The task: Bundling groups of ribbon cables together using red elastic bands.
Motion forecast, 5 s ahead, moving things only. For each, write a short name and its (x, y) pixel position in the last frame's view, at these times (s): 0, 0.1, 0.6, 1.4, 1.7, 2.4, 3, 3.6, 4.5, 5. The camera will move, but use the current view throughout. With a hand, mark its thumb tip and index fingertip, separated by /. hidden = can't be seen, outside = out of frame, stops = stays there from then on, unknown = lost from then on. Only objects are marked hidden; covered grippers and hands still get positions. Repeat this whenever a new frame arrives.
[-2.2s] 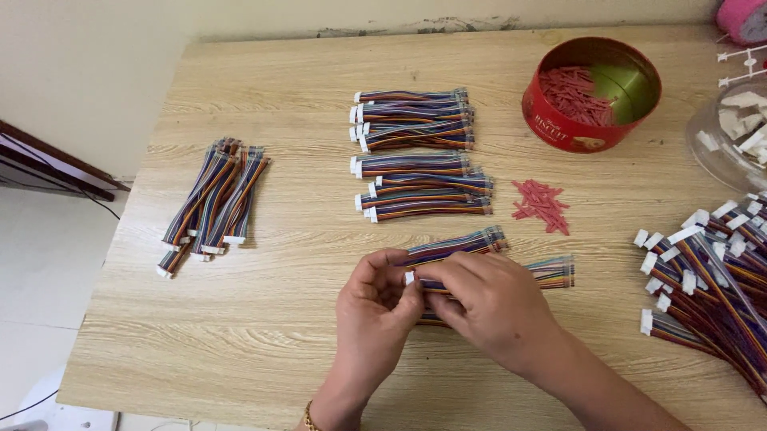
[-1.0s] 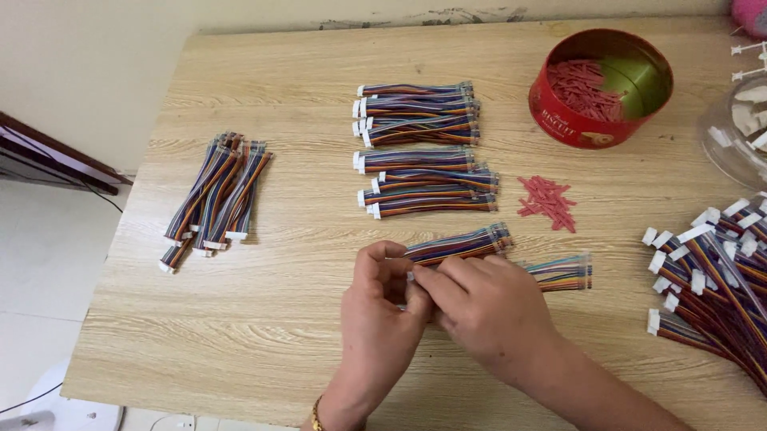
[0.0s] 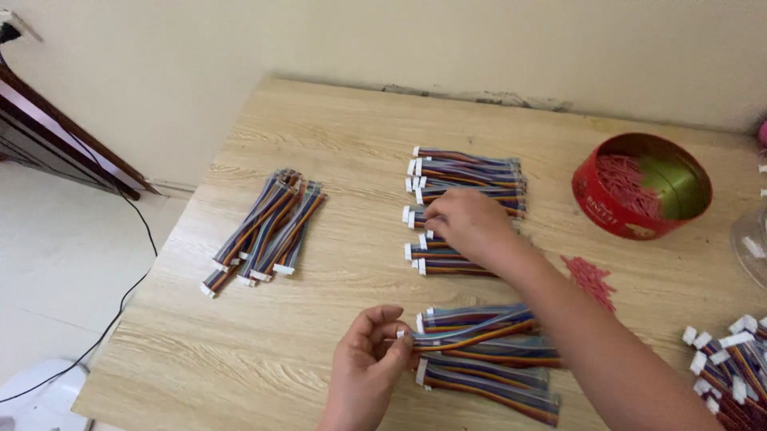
rainbow ribbon cable with white connector: (470, 334) (456, 329) (463, 321) (543, 355) (549, 360) (561, 383) (573, 367) (575, 366) (578, 378) (600, 394)
rainbow ribbon cable with white connector: (463, 219) (464, 220) (485, 209) (573, 380) (568, 385) (566, 391) (569, 383) (576, 389) (578, 403) (589, 404)
left hand: (404, 337)/(399, 313) (393, 333)/(389, 310) (391, 318)/(390, 301) (475, 374)/(477, 358) (481, 383)/(483, 366) (484, 379)/(491, 370) (473, 362)/(480, 356) (476, 374)/(484, 362) (489, 376)/(477, 347) (492, 381)/(488, 354)
right hand: (428, 226)/(432, 219) (418, 227)/(426, 217) (445, 191)/(443, 188) (514, 385)/(532, 382) (514, 393)/(533, 392) (518, 402)/(531, 395) (517, 417)/(510, 363) (526, 420)/(501, 365) (526, 428)/(509, 370) (524, 429)/(520, 377)

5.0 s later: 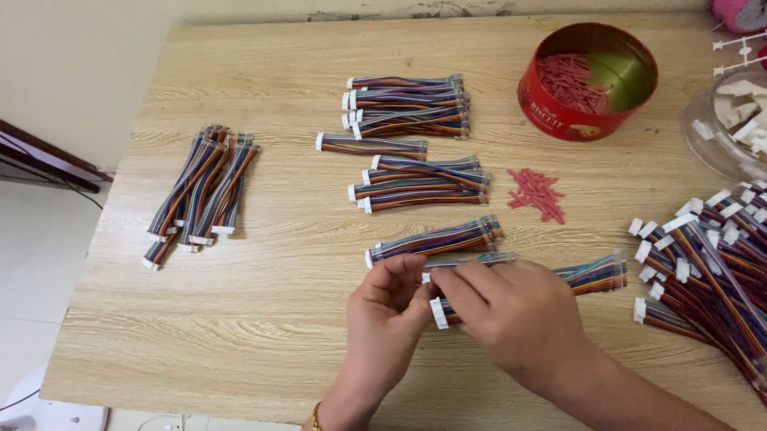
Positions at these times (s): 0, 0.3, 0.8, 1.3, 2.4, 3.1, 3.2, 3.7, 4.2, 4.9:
rainbow ribbon cable with white connector: (525, 278) (526, 279) (512, 279) (509, 273) (505, 272) (515, 278) (513, 278) (512, 281) (517, 285) (496, 256)
rainbow ribbon cable with white connector: (531, 295) (534, 298) (519, 301) (519, 292) (521, 286) (523, 298) (521, 302) (517, 303) (521, 308) (539, 290)
left hand: (429, 288)/(424, 263) (432, 293)/(425, 260) (433, 286)/(424, 268) (431, 285)/(414, 252) (425, 283)/(429, 261) (433, 298)/(431, 267) (433, 297)/(431, 269) (431, 297)/(434, 274) (433, 301)/(438, 282) (417, 274)/(424, 260)
right hand: (453, 322)/(441, 274) (456, 317)/(440, 277) (454, 316)/(431, 279) (455, 312)/(433, 273) (455, 305)/(440, 265) (465, 310)/(436, 272) (465, 307)/(436, 273) (459, 309)/(436, 277) (458, 310)/(437, 279) (467, 319)/(474, 263)

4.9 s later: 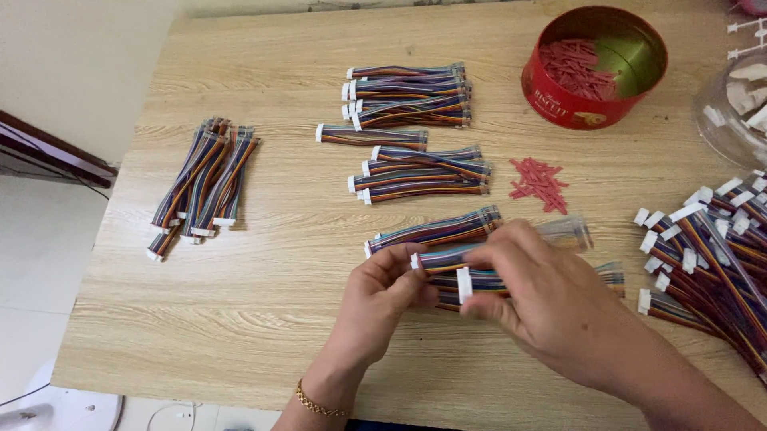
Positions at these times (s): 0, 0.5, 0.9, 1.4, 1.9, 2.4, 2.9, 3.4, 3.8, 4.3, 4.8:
rainbow ribbon cable with white connector: (499, 249) (502, 250) (492, 249) (463, 305) (463, 305) (463, 305) (463, 305) (463, 305) hidden hidden hidden
rainbow ribbon cable with white connector: (542, 283) (546, 283) (539, 280) (616, 200) (592, 181) (640, 181) (578, 254) (545, 282) (529, 279) (550, 288) (539, 300)
rainbow ribbon cable with white connector: (372, 136) (372, 136) (372, 136) (372, 136) (372, 136) (387, 143) (433, 191) (523, 239) (513, 253) (539, 248) (524, 258)
left hand: (419, 268)/(426, 253) (437, 292)/(447, 273) (432, 283)/(442, 262) (357, 251)/(351, 226) (337, 151)/(321, 122) (346, 160)/(329, 145) (352, 228)/(353, 205) (442, 260)/(432, 229) (445, 264)/(441, 237) (442, 267)/(451, 253) (448, 282)/(448, 254)
right hand: (469, 311)/(476, 256) (460, 297)/(487, 292) (463, 285)/(484, 280) (539, 183)/(562, 185) (521, 160)/(534, 167) (570, 147)/(582, 143) (526, 222)/(513, 212) (480, 286)/(461, 220) (466, 300)/(457, 238) (479, 310)/(459, 255) (478, 321)/(456, 268)

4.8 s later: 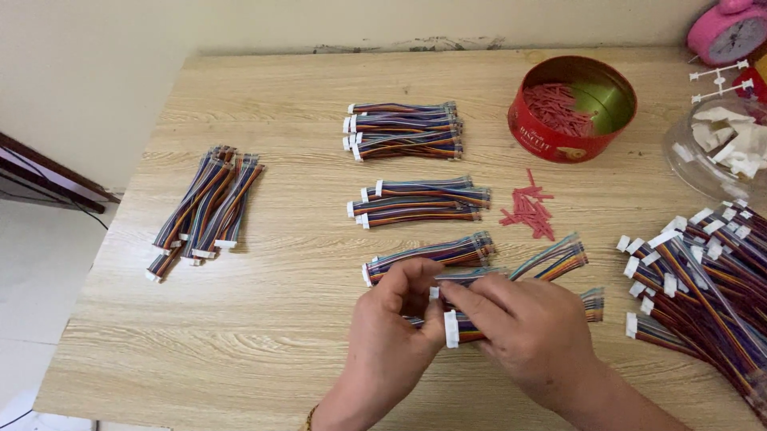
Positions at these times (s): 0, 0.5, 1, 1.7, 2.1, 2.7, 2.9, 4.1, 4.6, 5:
rainbow ribbon cable with white connector: (527, 318) (523, 313) (522, 317) (522, 317) (527, 306) (533, 298) (547, 293) (520, 299) (535, 293) (516, 300)
rainbow ribbon cable with white connector: (512, 277) (507, 273) (508, 274) (508, 274) (508, 269) (495, 261) (490, 271) (483, 277) (490, 273) (464, 289)
left hand: (441, 303)/(441, 275) (440, 297)/(428, 258) (440, 288)/(423, 261) (442, 292)/(426, 272) (433, 285)/(424, 258) (431, 279)/(436, 268) (441, 295)/(446, 281) (434, 294)/(448, 290) (421, 281)/(436, 275) (412, 296)/(422, 285)
right hand: (470, 340)/(449, 288) (465, 338)/(452, 284) (459, 330)/(444, 282) (464, 328)/(443, 281) (469, 332)/(451, 270) (466, 315)/(477, 276) (469, 298)/(487, 290) (454, 304)/(472, 303) (460, 296)/(486, 291) (458, 290)/(471, 286)

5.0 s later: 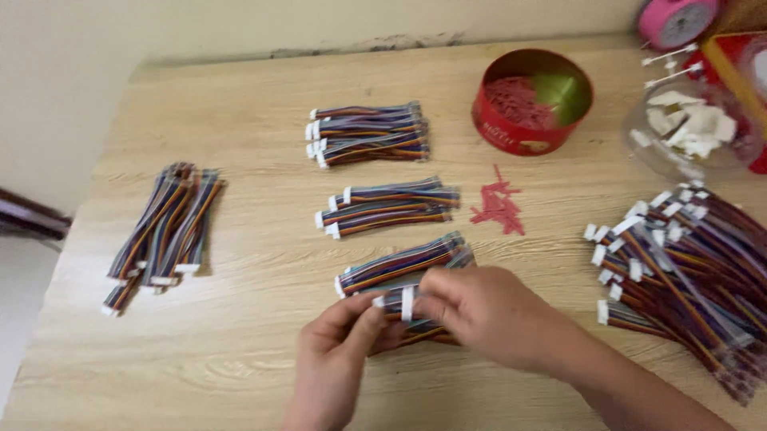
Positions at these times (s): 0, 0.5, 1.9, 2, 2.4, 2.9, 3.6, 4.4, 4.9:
rainbow ribbon cable with white connector: (479, 309) (527, 220) (492, 309) (485, 320) (483, 312) (495, 317) (479, 318) (491, 320) (499, 314)
rainbow ribbon cable with white connector: (434, 297) (424, 339) (424, 339) (424, 339) (424, 339) (424, 339) hidden hidden hidden
rainbow ribbon cable with white connector: (401, 194) (401, 194) (479, 261) (476, 274) (460, 278) (491, 270) (462, 279) (469, 286) (476, 278)
left hand: (378, 313)/(388, 301) (316, 243)/(310, 224) (400, 291)/(396, 263) (405, 294)/(396, 262) (405, 293)/(394, 262) (402, 302)/(408, 278) (403, 297)/(391, 268) (397, 299)/(383, 271) (400, 301)/(388, 267)
right hand: (422, 305)/(435, 299) (470, 218)/(478, 204) (444, 315)/(418, 252) (442, 319)/(410, 261) (429, 333)/(408, 279) (443, 338)/(412, 286) (432, 337)/(411, 287) (431, 348)/(400, 291) (438, 348)/(410, 291)

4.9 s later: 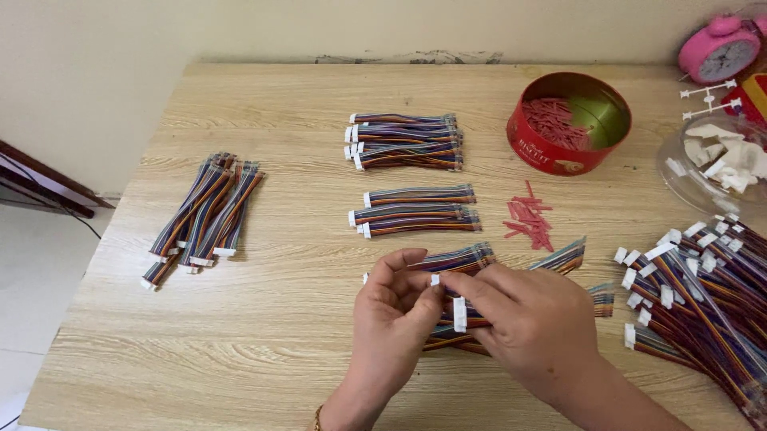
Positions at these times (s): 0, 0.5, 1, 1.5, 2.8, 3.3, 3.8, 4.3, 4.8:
rainbow ribbon cable with white connector: (513, 274) (510, 278) (506, 276) (497, 278) (500, 278) (494, 278) (493, 281) (500, 274) (499, 277)
left hand: (435, 290)/(425, 256) (441, 292)/(425, 262) (443, 290)/(426, 257) (441, 290)/(431, 272) (440, 300)/(438, 268) (441, 292)/(442, 269) (436, 294)/(422, 249) (437, 287)/(428, 253) (443, 287)/(448, 271)
right hand: (470, 337)/(450, 278) (467, 345)/(441, 286) (470, 332)/(447, 279) (464, 334)/(448, 277) (465, 332)/(451, 277) (462, 334)/(445, 282) (463, 337)/(444, 283) (466, 327)/(450, 273) (459, 326)/(453, 275)

